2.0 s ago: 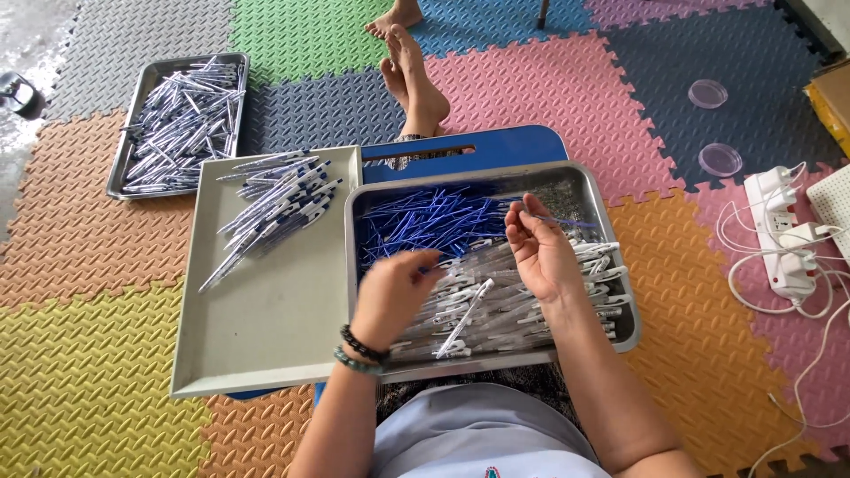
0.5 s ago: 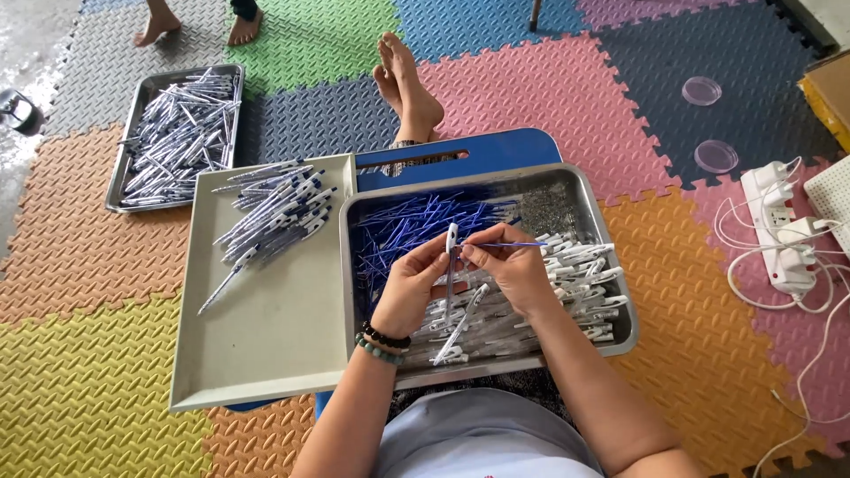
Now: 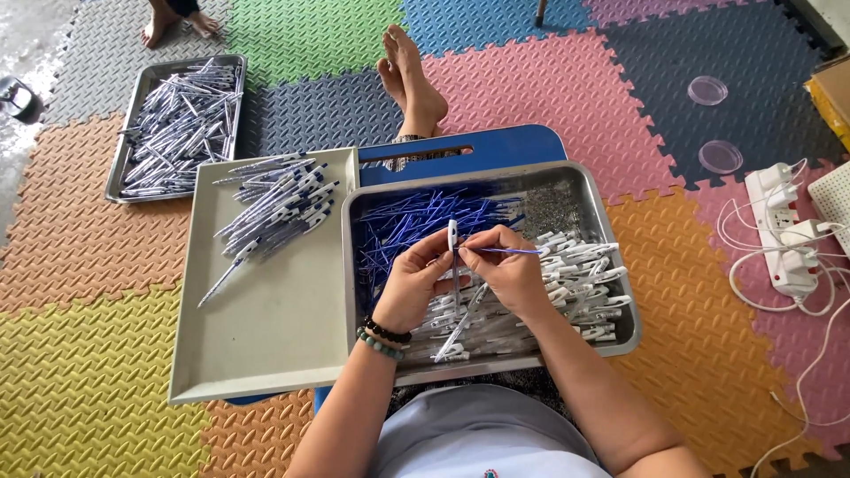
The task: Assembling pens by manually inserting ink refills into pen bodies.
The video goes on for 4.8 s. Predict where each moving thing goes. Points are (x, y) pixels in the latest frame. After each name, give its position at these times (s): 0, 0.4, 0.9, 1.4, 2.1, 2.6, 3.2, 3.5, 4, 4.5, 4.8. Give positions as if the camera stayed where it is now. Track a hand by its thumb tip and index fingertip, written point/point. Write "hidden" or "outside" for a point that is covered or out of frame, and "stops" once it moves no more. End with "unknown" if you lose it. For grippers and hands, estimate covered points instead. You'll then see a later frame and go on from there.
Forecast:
blue ink refill: (505, 251) (505, 252) (499, 261) (505, 255) (498, 268) (507, 254) (533, 239) (549, 237) (542, 234) (514, 241) (507, 246)
clear pen with white clip: (454, 260) (454, 263) (456, 264) (454, 261) (454, 265) (454, 263) (462, 275) (462, 280) (454, 279) (440, 274) (428, 280)
blue pen plunger with refill: hidden hidden hidden hidden hidden hidden hidden (488, 239) (477, 252) (455, 256) hidden
left hand: (450, 254)/(450, 229) (453, 255)/(450, 230) (454, 256)/(449, 232) (452, 257)/(451, 231) (452, 258)/(452, 235) (451, 258)/(451, 233) (459, 276)/(465, 251) (461, 280)/(470, 254) (450, 274)/(453, 233) (435, 256)/(449, 243) (435, 260)/(451, 247)
right hand: (460, 254)/(470, 249) (460, 256)/(469, 252) (459, 259)/(468, 256) (461, 256)/(473, 249) (457, 257)/(470, 257) (458, 255)/(474, 255) (481, 234)/(480, 238) (500, 222)/(493, 225) (489, 230)/(487, 232) (465, 243)/(456, 236) (461, 246)/(452, 245)

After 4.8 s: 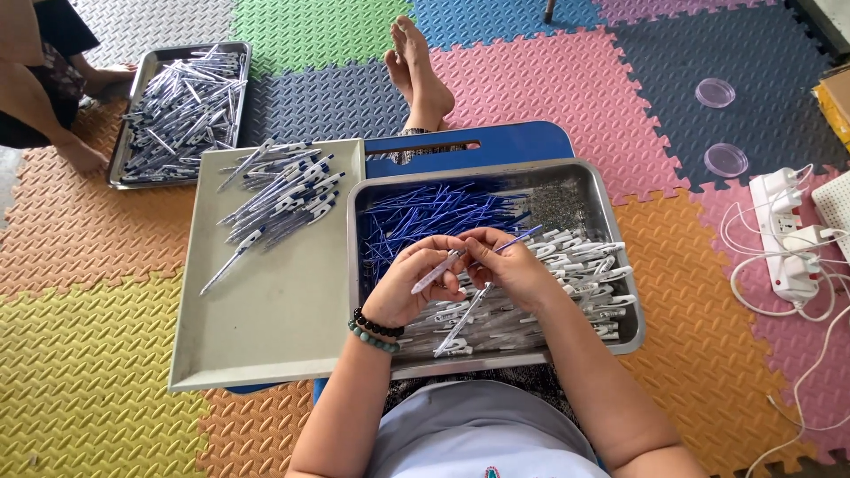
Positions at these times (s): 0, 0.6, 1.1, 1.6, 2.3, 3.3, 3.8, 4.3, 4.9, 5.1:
blue ink refill: (515, 240) (545, 233) (546, 235) (542, 239) (526, 240) (565, 225) (529, 212) (523, 232) (507, 242) (506, 247)
clear pen with white clip: hidden hidden hidden hidden hidden (301, 222) (318, 226) (321, 222) (455, 256) (457, 257)
left hand: (443, 252)/(459, 241) (290, 258)/(296, 230) (169, 331)/(175, 349) (429, 299)/(440, 274) (437, 269)/(442, 261) (300, 239)/(297, 220) (310, 238)/(307, 231) (327, 226)/(316, 221) (450, 253)/(449, 223) (454, 256)/(451, 224)
right hand: (470, 239)/(460, 238) (503, 216)/(504, 212) (502, 225)/(505, 204) (498, 226)/(516, 198) (483, 229)/(494, 204) (529, 210)/(540, 198) (492, 226)/(496, 226) (482, 236)/(486, 232) (466, 248)/(476, 241) (461, 250)/(470, 245)

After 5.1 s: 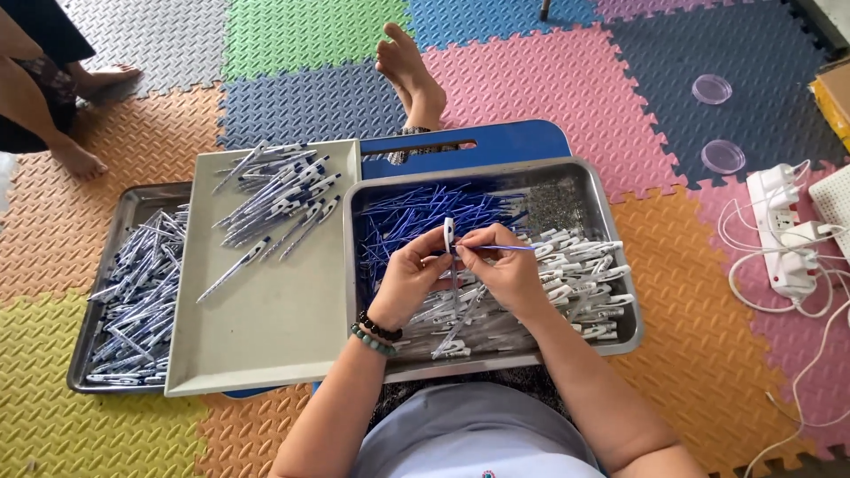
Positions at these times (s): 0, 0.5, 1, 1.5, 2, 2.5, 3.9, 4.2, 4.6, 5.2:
blue ink refill: (499, 247) (501, 247) (508, 258) (528, 235) (558, 231) (512, 235) (572, 226) (549, 226) (547, 198) (526, 221)
clear pen with white clip: (452, 258) (452, 258) (453, 259) (462, 270) (452, 281) (429, 292) (402, 273) (422, 282) hidden hidden
left hand: (448, 257)/(446, 225) (450, 257)/(446, 228) (450, 256)/(449, 229) (462, 276)/(468, 246) (456, 277)/(464, 242) (440, 263)/(455, 247) (422, 248)/(432, 245) (429, 253)/(436, 228) (422, 260)/(430, 240) (311, 241)/(308, 226)
right hand: (454, 251)/(463, 245) (456, 252)/(465, 248) (460, 250)/(465, 249) (478, 223)/(480, 236) (513, 202)/(501, 204) (468, 232)/(452, 241) (531, 198)/(528, 194) (505, 208)/(526, 193) (508, 208)/(516, 206) (481, 223)/(491, 222)

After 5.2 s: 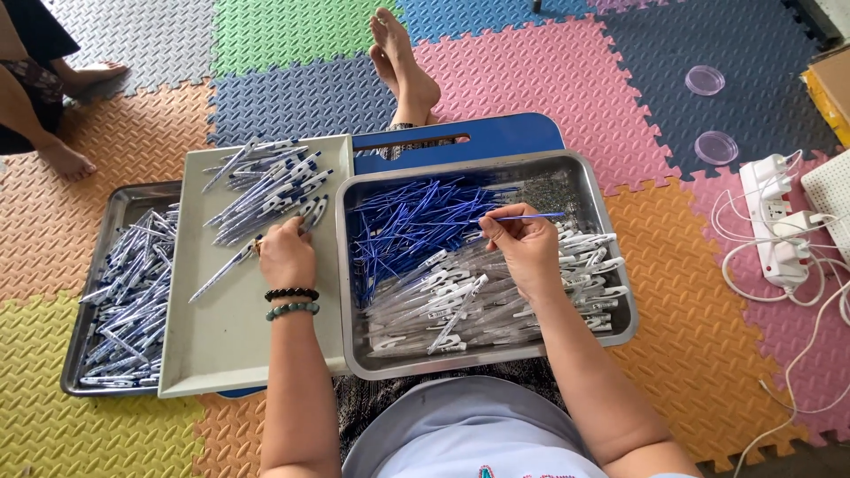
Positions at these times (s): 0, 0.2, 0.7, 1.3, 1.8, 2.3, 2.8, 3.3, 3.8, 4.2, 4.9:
blue ink refill: (523, 216) (520, 218) (504, 238) (499, 249) (515, 233) (524, 224) (525, 222) (526, 223) (524, 223) (527, 223) (531, 222)
clear pen with white clip: (305, 223) (313, 212) (447, 253) (450, 255) (450, 256) (458, 270) (457, 269) (456, 269) (455, 269) stops
left hand: (306, 238)/(303, 222) (320, 223)/(313, 202) (449, 254)/(444, 221) (455, 257)/(443, 226) (457, 260)/(450, 228) (466, 276)/(467, 242) (464, 276)/(466, 243) (462, 275)/(465, 242) (462, 273)/(464, 243) (460, 271)/(462, 242) (457, 268)/(459, 243)
right hand: (478, 218)/(488, 217) (476, 220)/(485, 217) (459, 241)/(472, 236) (452, 252)/(466, 250) (473, 232)/(483, 227) (474, 222)/(474, 228) (475, 220)/(477, 228) (476, 220)/(475, 225) (472, 222)/(475, 231) (476, 217)/(476, 226) (476, 217)/(482, 229)

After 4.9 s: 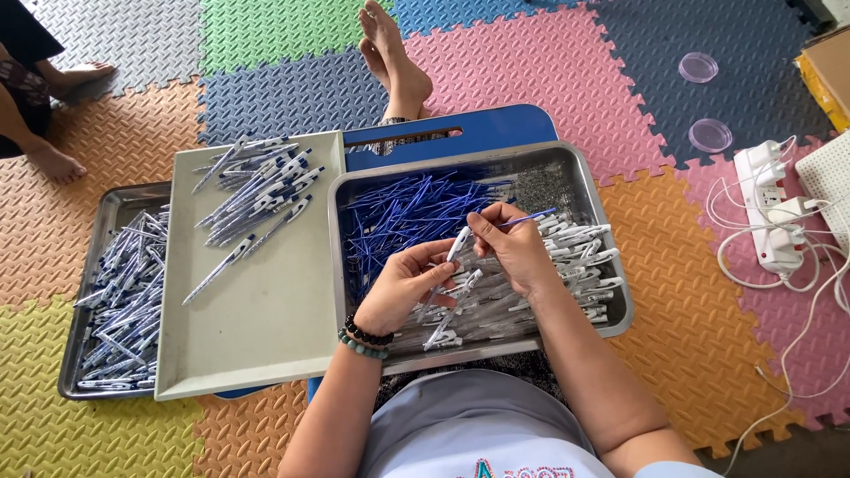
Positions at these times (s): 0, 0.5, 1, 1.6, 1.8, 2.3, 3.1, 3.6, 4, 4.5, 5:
blue ink refill: (526, 218) (530, 216) (529, 216) (501, 226) (499, 229) (537, 213) (486, 241) (493, 232) (504, 207) (509, 217) (506, 230)
clear pen with white clip: (445, 263) (443, 265) (441, 265) (429, 275) (419, 273) (406, 282) (403, 284) (408, 260) hidden hidden hidden
clear pen with white clip: (280, 224) (280, 224) (280, 224) (280, 224) (280, 224) (280, 224) (280, 224) (280, 224) (280, 224) (294, 224) (437, 246)
left hand: (452, 265)/(454, 241) (450, 267)/(454, 243) (447, 264)/(453, 244) (440, 257)/(448, 237) (429, 251)/(442, 241) (411, 271)/(418, 232) (411, 267)/(427, 255) (405, 277)/(412, 252) (275, 240)/(281, 227) (300, 232)/(299, 220) (433, 242)/(435, 220)
right hand: (470, 215)/(476, 226) (471, 213)/(482, 225) (480, 209)/(476, 211) (466, 217)/(447, 228) (461, 223)/(446, 234) (503, 196)/(493, 200) (448, 243)/(435, 246) (453, 235)/(462, 219) (471, 221)/(483, 215) (467, 227)/(475, 227) (463, 234)/(478, 230)

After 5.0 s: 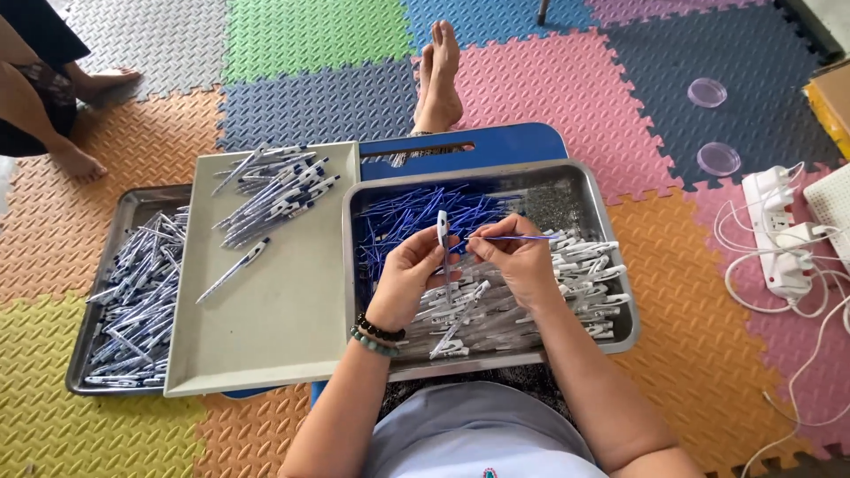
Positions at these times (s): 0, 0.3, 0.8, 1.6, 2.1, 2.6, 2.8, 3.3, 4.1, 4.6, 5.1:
blue ink refill: (513, 238) (500, 249) (501, 251) (532, 230) (542, 229) (565, 232) (570, 232) (549, 226) (554, 227) (550, 228) (519, 243)
clear pen with white clip: (445, 252) (452, 254) (450, 255) (462, 270) (461, 273) (452, 280) (445, 286) (447, 291) (435, 287) (421, 281) (432, 287)
blue pen plunger with refill: hidden hidden hidden hidden (484, 228) (500, 224) (501, 223) hidden hidden hidden hidden
left hand: (440, 248)/(443, 227) (446, 252)/(448, 230) (450, 253)/(448, 231) (463, 271)/(466, 245) (460, 271)/(468, 247) (454, 277)/(464, 242) (449, 274)/(462, 250) (440, 285)/(457, 238) (442, 263)/(455, 268) (434, 248)/(441, 256) (450, 260)/(459, 263)
right hand: (470, 241)/(486, 237) (455, 251)/(469, 248) (457, 251)/(470, 249) (479, 224)/(478, 231) (490, 220)/(478, 218) (523, 205)/(508, 200) (529, 203)/(515, 199) (497, 214)/(491, 203) (515, 204)/(505, 216) (499, 212)/(491, 211) (457, 254)/(459, 254)

